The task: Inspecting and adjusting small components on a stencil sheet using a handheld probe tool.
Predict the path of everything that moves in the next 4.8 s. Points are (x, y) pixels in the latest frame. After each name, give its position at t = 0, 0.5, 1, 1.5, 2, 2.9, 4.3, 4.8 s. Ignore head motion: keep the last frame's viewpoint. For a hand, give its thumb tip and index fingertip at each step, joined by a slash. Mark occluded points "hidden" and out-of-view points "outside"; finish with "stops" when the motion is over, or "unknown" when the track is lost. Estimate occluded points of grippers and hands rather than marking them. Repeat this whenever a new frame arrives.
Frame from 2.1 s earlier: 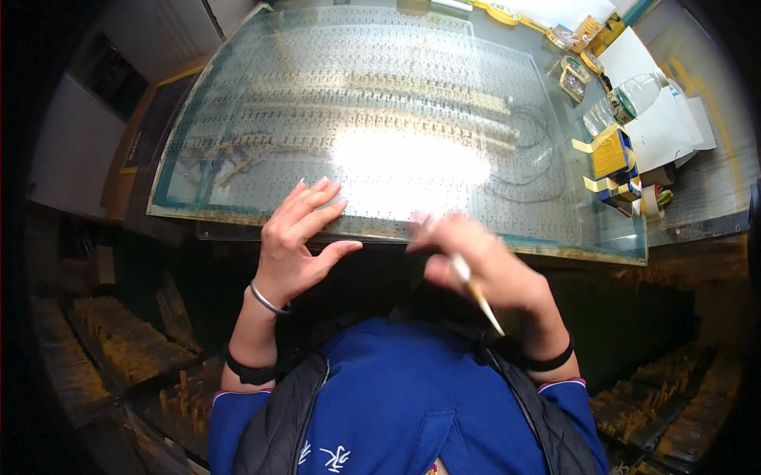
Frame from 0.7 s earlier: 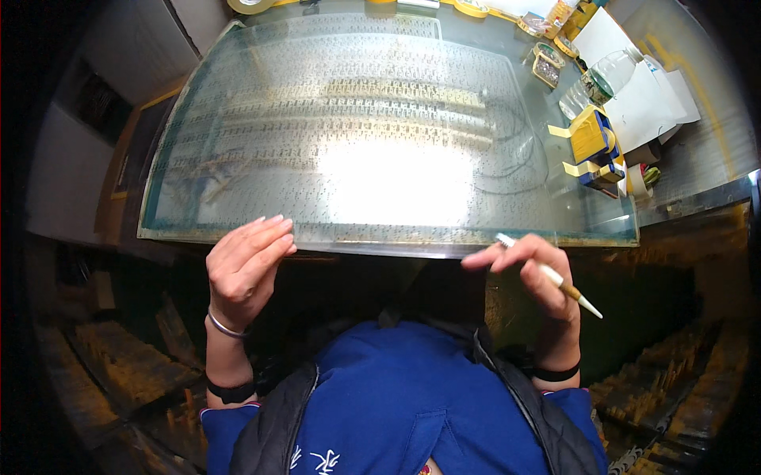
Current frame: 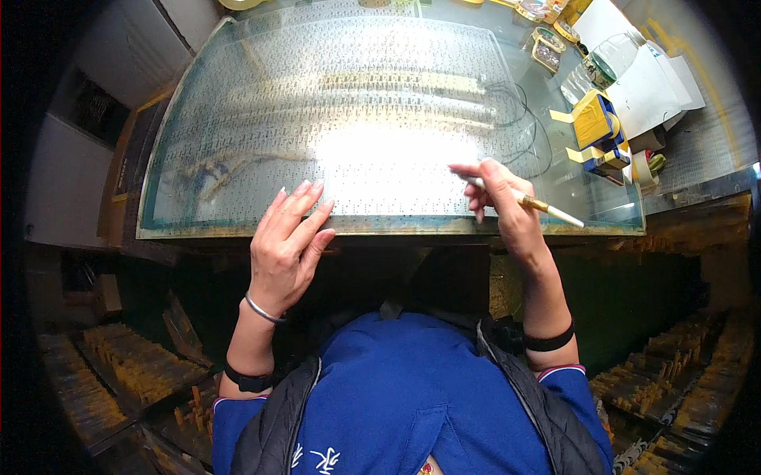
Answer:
white probe tool with brass band: (527, 199) (495, 210) (483, 218) (449, 185) (604, 255) (557, 267) stops
left hand: (329, 231)/(329, 201) (331, 229)/(333, 199) (326, 228)/(329, 201) (315, 231)/(315, 208) (239, 239)/(253, 266) (224, 234)/(211, 202) (182, 248)/(165, 220) (174, 248)/(156, 222)
right hand: (482, 170)/(454, 170) (440, 205)/(440, 202) (436, 232)/(433, 227) (437, 146)/(442, 126) (590, 200)/(575, 198) (527, 230)/(533, 225) (514, 230)/(523, 225) (514, 229)/(522, 224)

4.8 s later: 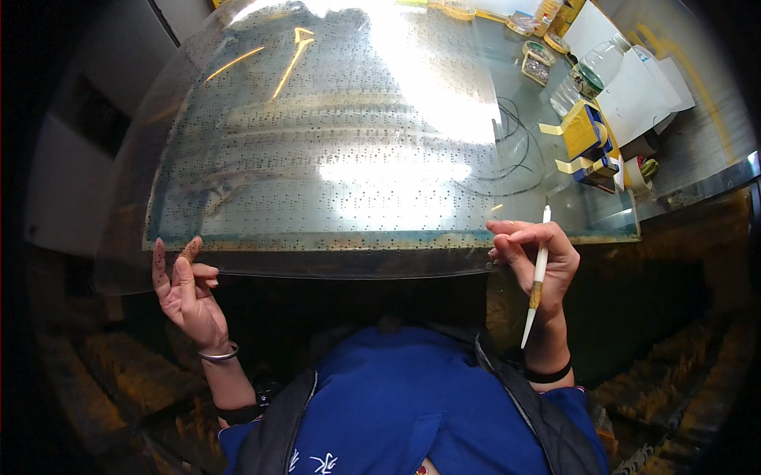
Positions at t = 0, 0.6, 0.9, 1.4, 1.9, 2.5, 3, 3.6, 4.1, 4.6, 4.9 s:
white probe tool with brass band: (539, 275) (539, 272) (533, 260) (509, 251) (499, 234) (483, 222) (484, 221) (485, 214) (479, 220) (457, 271) (547, 246)
transparent patterned stencil sheet: (315, 125) (315, 125) (297, 131) (316, 132) (312, 136) (309, 131) (309, 131) (309, 131) (309, 131) (309, 131) (325, 124)
left hand: (177, 260)/(161, 235) (176, 259)/(161, 234) (182, 259)/(168, 234) (206, 248)/(204, 233) (362, 242)/(364, 209) stops
right hand: (500, 241)/(508, 236) (501, 233)/(511, 228) (496, 227)/(503, 222) (474, 218)/(477, 212) (448, 218)/(440, 212) (427, 215)/(428, 213) (427, 216)/(427, 214) (427, 214)/(427, 214) (426, 227)/(425, 228) (416, 253)/(409, 229) (508, 216)/(469, 223)

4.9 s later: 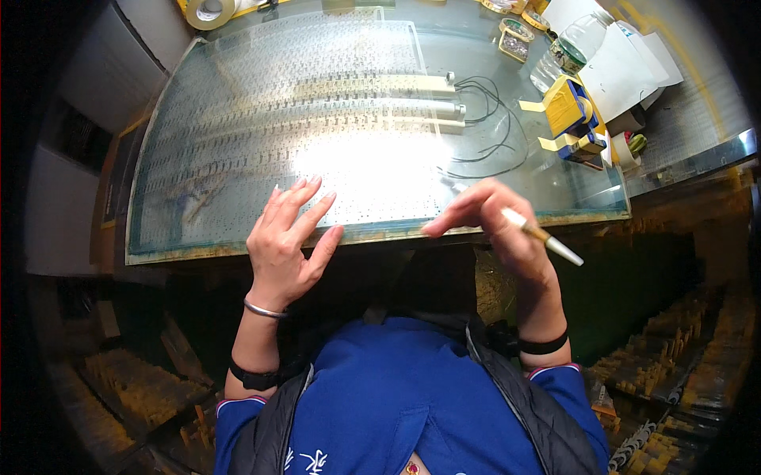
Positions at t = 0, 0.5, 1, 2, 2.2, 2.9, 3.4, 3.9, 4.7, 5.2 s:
white probe tool with brass band: (533, 229) (527, 186) (522, 193) (498, 204) (497, 203) (500, 205) (503, 206) (504, 208) (510, 186) (470, 238)
left hand: (336, 228)/(330, 194) (331, 250)/(329, 213) (329, 246)/(322, 208) (360, 223)/(369, 196) (359, 224)/(368, 196) unknown
right hand: (489, 200)/(448, 209) (523, 155)/(493, 127) (508, 166)/(471, 156) (444, 201)/(442, 197) (443, 204)/(441, 201) (446, 208)/(443, 206) (446, 211)/(444, 207) (448, 207)/(447, 205) (462, 169)/(456, 169) (430, 197)/(427, 183)

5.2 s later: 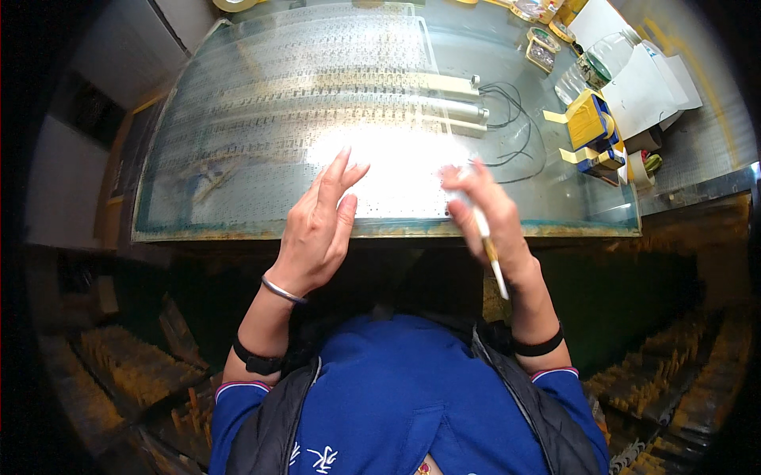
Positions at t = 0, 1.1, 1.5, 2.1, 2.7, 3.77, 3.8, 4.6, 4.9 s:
white probe tool with brass band: (487, 242) (449, 248) (477, 200) (463, 210) (479, 212) (461, 209) stops
transparent patterned stencil sheet: (303, 107) (282, 107) (280, 109) (280, 109) (280, 109) (296, 135) stops
left hand: (351, 197)/(350, 147) (321, 196)/(315, 139) (319, 196)/(314, 140) (321, 198)/(321, 141) (301, 193)/(298, 144) (336, 264)/(333, 192) stops
right hand: (452, 198)/(449, 183) (409, 216)/(411, 191) (435, 169)/(409, 163) (409, 204)/(406, 197) (430, 211)/(423, 206) (406, 206)/(404, 200) stops

